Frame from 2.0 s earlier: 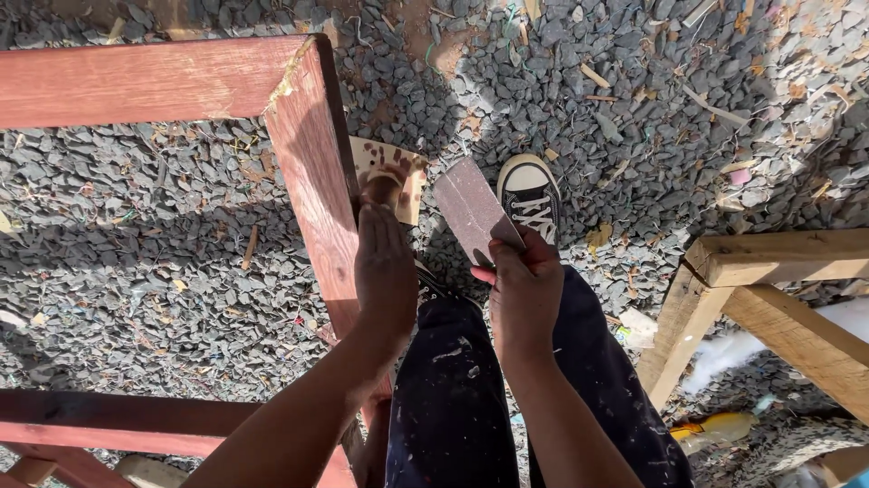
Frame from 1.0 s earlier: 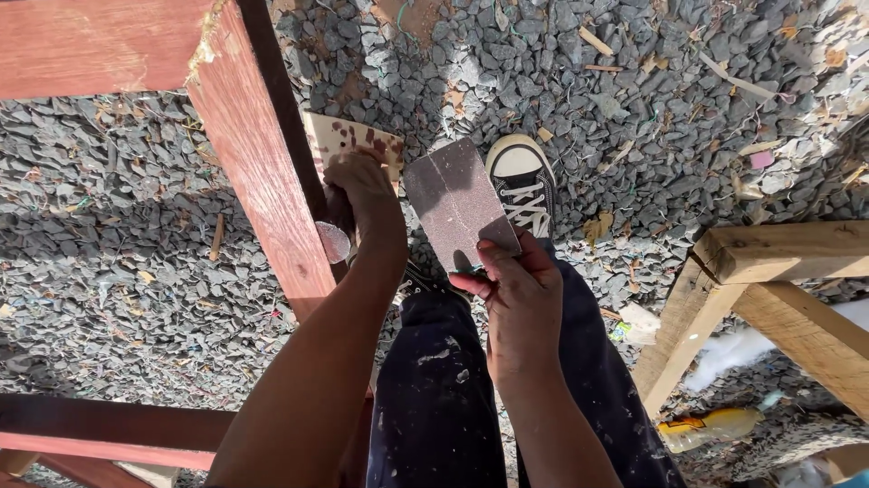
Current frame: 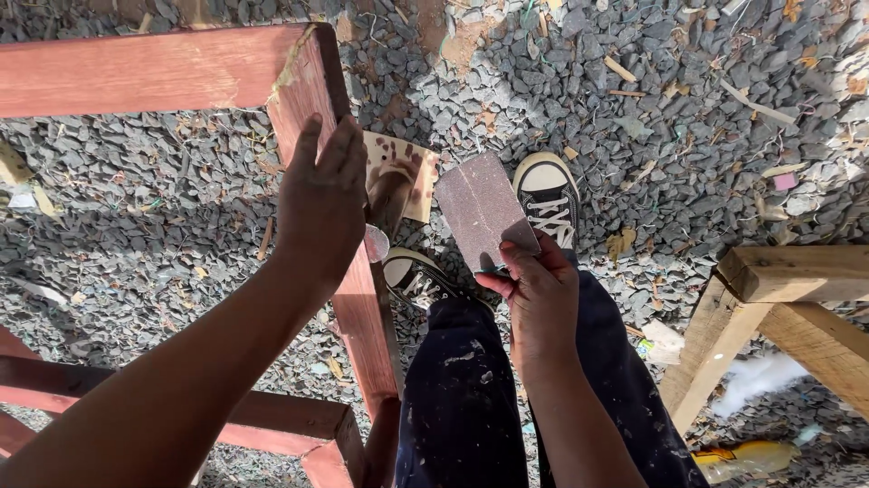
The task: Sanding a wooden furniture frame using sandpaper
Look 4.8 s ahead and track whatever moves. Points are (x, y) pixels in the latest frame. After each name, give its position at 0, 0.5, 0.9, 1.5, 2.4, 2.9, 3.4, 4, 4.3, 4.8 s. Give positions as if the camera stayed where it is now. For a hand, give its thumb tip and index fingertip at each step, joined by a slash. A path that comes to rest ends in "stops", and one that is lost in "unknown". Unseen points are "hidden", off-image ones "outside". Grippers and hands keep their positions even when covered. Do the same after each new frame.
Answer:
brown sandpaper piece: (485, 211) (490, 208) (479, 215) (453, 230) (399, 172) (366, 162) (374, 175) (364, 142) (365, 105) (356, 156)
left hand: (371, 201)/(362, 152) (375, 239)/(373, 214) (385, 235)/(368, 197) (314, 112)/(320, 158) (296, 158)/(345, 207) (323, 157)/(361, 181) (325, 162)/(358, 182) (320, 165)/(349, 193) (305, 154)/(339, 196) (301, 146)/(336, 194)
right hand: (506, 249)/(509, 242) (510, 245)/(515, 238) (500, 250)/(505, 242) (466, 257)/(476, 247) (400, 204)/(405, 193) (360, 169)/(355, 180) (367, 182)/(360, 192) (357, 147)/(354, 157) (354, 132)/(350, 149) (347, 162)/(356, 179)

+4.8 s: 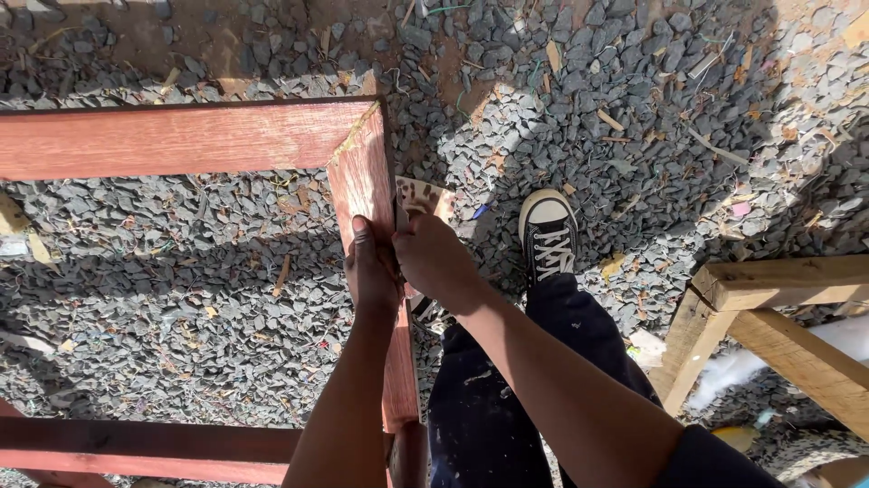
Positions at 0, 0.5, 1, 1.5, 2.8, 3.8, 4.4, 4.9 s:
brown sandpaper piece: (402, 217) (393, 135) (459, 215) (441, 241) (385, 8) (158, 72) (104, 212) (30, 8)
left hand: (355, 211)/(382, 250) (356, 222)/(389, 262) (355, 222)/(393, 270) (375, 218)/(394, 245) (418, 121)/(369, 90) (220, 206)/(220, 169) (182, 329)/(134, 252) (191, 208)/(207, 188)
right hand: (398, 224)/(399, 236) (393, 168)/(399, 181) (475, 215)/(461, 222) (454, 248)/(444, 242) outside (183, 54)/(169, 81) (51, 159)/(116, 203) (75, 11)/outside

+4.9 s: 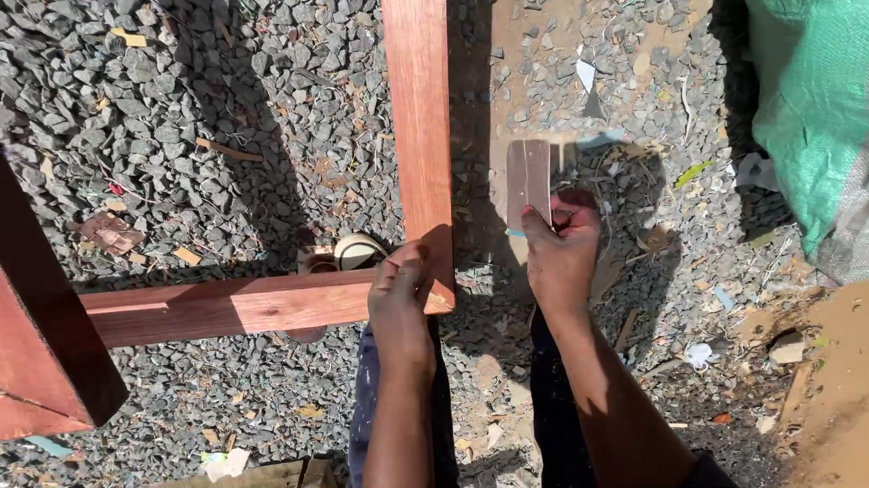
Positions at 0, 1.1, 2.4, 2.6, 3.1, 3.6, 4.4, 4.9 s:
brown sandpaper piece: (528, 184) (460, 254) (450, 184) (458, 268) (457, 319) (495, 286) (505, 262) (496, 261)
left hand: (412, 253)/(416, 243) (425, 234)/(409, 229) (415, 246)/(403, 234) (414, 243)/(405, 233) (410, 249)/(409, 237) (439, 247)/(443, 246) (458, 263)/(445, 234) (463, 310)/(456, 293)
right hand: (525, 212)/(548, 205) (452, 267)/(457, 231) (442, 200)/(440, 180) (447, 270)/(438, 250) (462, 322)/(450, 302) (508, 304)/(511, 289) (515, 257)/(519, 257) (499, 255)/(507, 246)

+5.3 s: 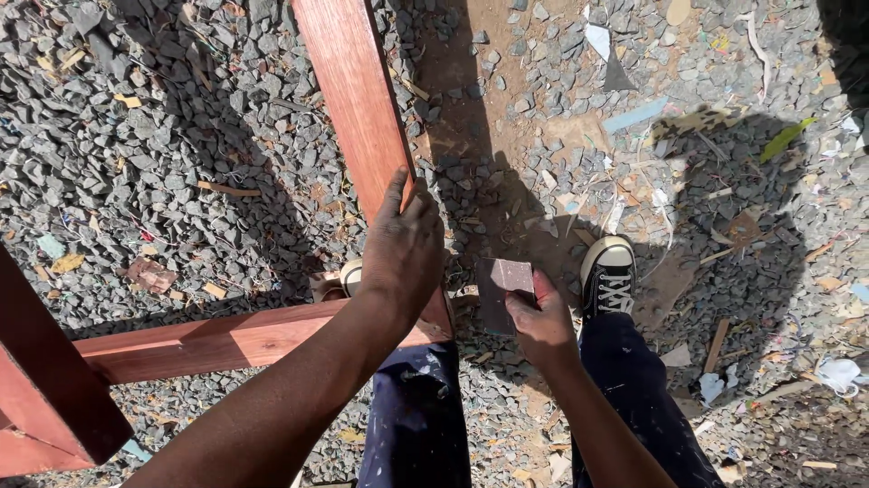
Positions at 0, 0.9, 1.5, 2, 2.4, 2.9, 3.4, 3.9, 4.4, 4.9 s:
brown sandpaper piece: (505, 294) (443, 271) (417, 114) (414, 120) (429, 238) (443, 259) (458, 306) (469, 339) (497, 321) (569, 319)
left hand: (444, 249)/(433, 214) (366, 252)/(370, 251) (361, 241)/(371, 243) (362, 232)/(369, 239) (368, 231)/(388, 233) (376, 237)/(400, 238) (386, 231)/(379, 237) (387, 234)/(384, 239) (465, 300)/(377, 260) (417, 130)/(372, 154)
right hand: (507, 296)/(517, 276) (429, 280)/(424, 272) (383, 156)/(410, 128) (369, 151)/(412, 118) (412, 238)/(411, 209) (421, 280)/(433, 233) (440, 321)/(456, 272) (465, 352)/(461, 310) (515, 336)/(507, 321) (577, 326)/(568, 319)

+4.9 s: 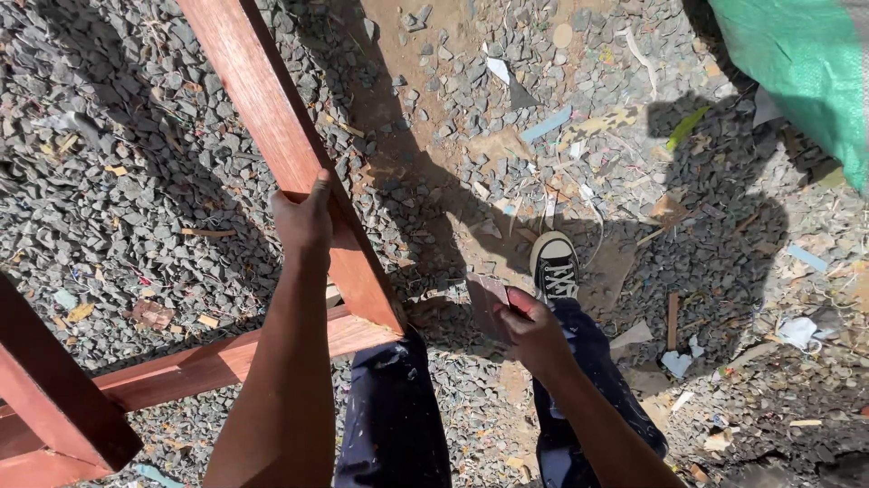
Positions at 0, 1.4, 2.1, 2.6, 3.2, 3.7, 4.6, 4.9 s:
brown sandpaper piece: (490, 306) (318, 118) (312, 105) (367, 112) outside outside outside outside
left hand: (334, 169)/(307, 190) (307, 186)/(299, 189) (278, 177)/(297, 183) (181, 67)/(202, 87) outside outside outside outside
right hand: (495, 311)/(492, 307) (288, 129)/(311, 113) (282, 114)/(324, 103) (359, 94)/(389, 81) outside outside outside outside

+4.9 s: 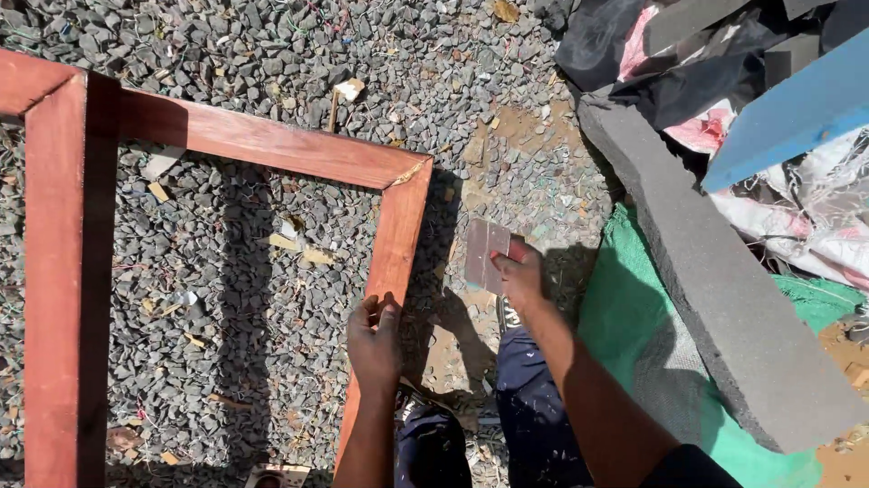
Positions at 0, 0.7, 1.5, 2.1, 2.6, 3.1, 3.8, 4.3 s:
brown sandpaper piece: (487, 256) (423, 308) (464, 299) (417, 317) (406, 375) (409, 375) (362, 323) (375, 326)
left hand: (393, 310)/(379, 302) (344, 400)/(347, 372) (383, 370)/(392, 363) (357, 381)/(360, 383) (348, 384)/(353, 384) (349, 392)/(355, 385) (378, 384)/(385, 384) (391, 388)/(408, 362)
right hand: (489, 257)/(497, 247) (398, 325)/(423, 306) (475, 294)/(486, 292) (407, 341)/(411, 313) (397, 389)/(404, 368) (403, 383)/(411, 369) (376, 325)/(373, 309) (363, 324)/(363, 320)

